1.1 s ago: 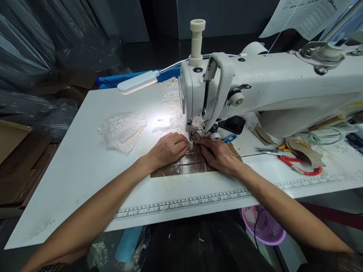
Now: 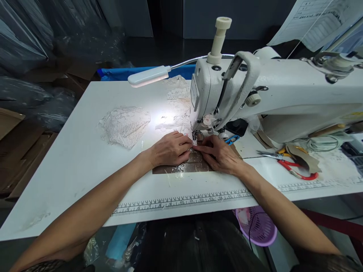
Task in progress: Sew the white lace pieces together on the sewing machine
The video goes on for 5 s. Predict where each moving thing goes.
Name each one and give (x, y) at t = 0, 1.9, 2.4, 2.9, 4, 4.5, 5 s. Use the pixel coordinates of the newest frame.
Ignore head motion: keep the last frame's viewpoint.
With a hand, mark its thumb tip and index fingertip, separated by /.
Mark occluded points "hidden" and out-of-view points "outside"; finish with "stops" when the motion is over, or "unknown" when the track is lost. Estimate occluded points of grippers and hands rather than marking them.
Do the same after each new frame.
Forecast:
white lace piece: (183, 130) (181, 128) (182, 115) (181, 125) stops
white lace piece: hidden hidden hidden (123, 122) (175, 155) (178, 161) (187, 238)
left hand: (191, 152)/(192, 150) (190, 143)/(189, 128) (186, 129)/(190, 126) (145, 129)/(143, 121) (173, 143)/(169, 144) (176, 145)/(175, 144) (200, 200)/(206, 200)
right hand: (204, 154)/(194, 149) (219, 127)/(226, 129) (217, 127)/(224, 122) (219, 127)/(227, 118) (259, 164)/(258, 150) unknown

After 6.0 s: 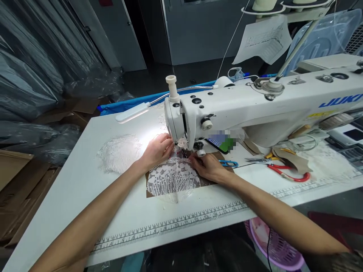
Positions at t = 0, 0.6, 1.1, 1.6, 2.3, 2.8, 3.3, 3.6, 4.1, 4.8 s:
white lace piece: (173, 176) (177, 183) (175, 183) (171, 185) (169, 189) (172, 211) (170, 176) (177, 173) (176, 168) (176, 167)
left hand: (175, 147)/(177, 149) (178, 179)/(181, 174) (180, 168)/(179, 171) (177, 166)/(179, 168) (174, 173)/(176, 175) (176, 183)/(176, 183) (181, 158)/(179, 148) (179, 192)/(180, 181) (180, 176)/(182, 175) (183, 180)/(185, 179)
right hand: (191, 160)/(193, 165) (192, 161)/(192, 161) (190, 167)/(187, 164) (177, 181)/(178, 172) (176, 183)/(175, 174) (183, 201)/(186, 202) (185, 177)/(183, 170) (194, 164)/(188, 161) (197, 171)/(187, 169) (197, 169)/(185, 165)

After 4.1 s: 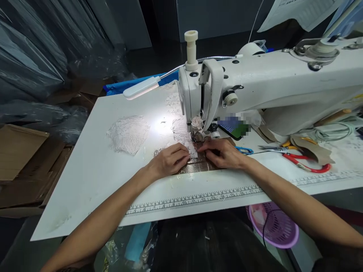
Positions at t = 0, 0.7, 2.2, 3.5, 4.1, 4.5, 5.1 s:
left hand: (188, 158)/(190, 158) (191, 162)/(193, 161) (185, 152)/(188, 151) (189, 151)/(192, 143) stops
right hand: (206, 154)/(195, 152) (206, 153)/(193, 149) (205, 161)/(192, 161) (203, 157)/(192, 154) stops

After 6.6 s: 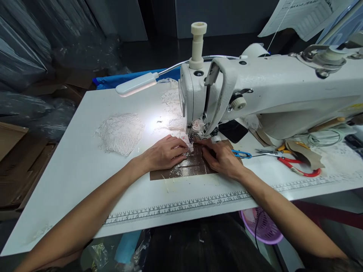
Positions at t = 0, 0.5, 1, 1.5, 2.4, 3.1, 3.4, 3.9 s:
white lace piece: (182, 139) (182, 136) (181, 137) (181, 136) (179, 132) (181, 137) stops
blue thread snips: (239, 153) (239, 153) (232, 153) (211, 149) (190, 142) (209, 148) (219, 151) (237, 156)
left hand: (185, 154)/(187, 153) (188, 151)/(188, 152) (185, 152)/(191, 156) (188, 146)/(185, 135) (185, 143)/(183, 128) (184, 153)/(186, 151) (187, 150)/(189, 151) (186, 152)/(189, 154)
right hand: (204, 150)/(196, 144) (204, 152)/(196, 149) (230, 156)/(226, 148) (207, 151)/(210, 149) (189, 143)/(196, 142) (213, 148)/(214, 145) (204, 148)/(199, 147) (205, 151)/(196, 148)

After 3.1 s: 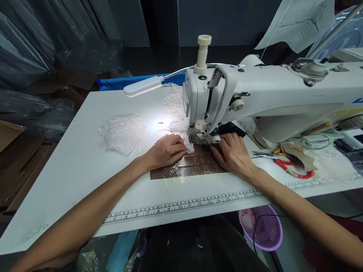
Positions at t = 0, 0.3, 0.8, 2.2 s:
white lace piece: (183, 138) (183, 134) (183, 136) (178, 128)
blue thread snips: (209, 149) (218, 151) (235, 156) hidden
right hand: (213, 149)/(214, 146) (204, 148)/(199, 148) (205, 152)/(197, 149) (206, 138)/(205, 147)

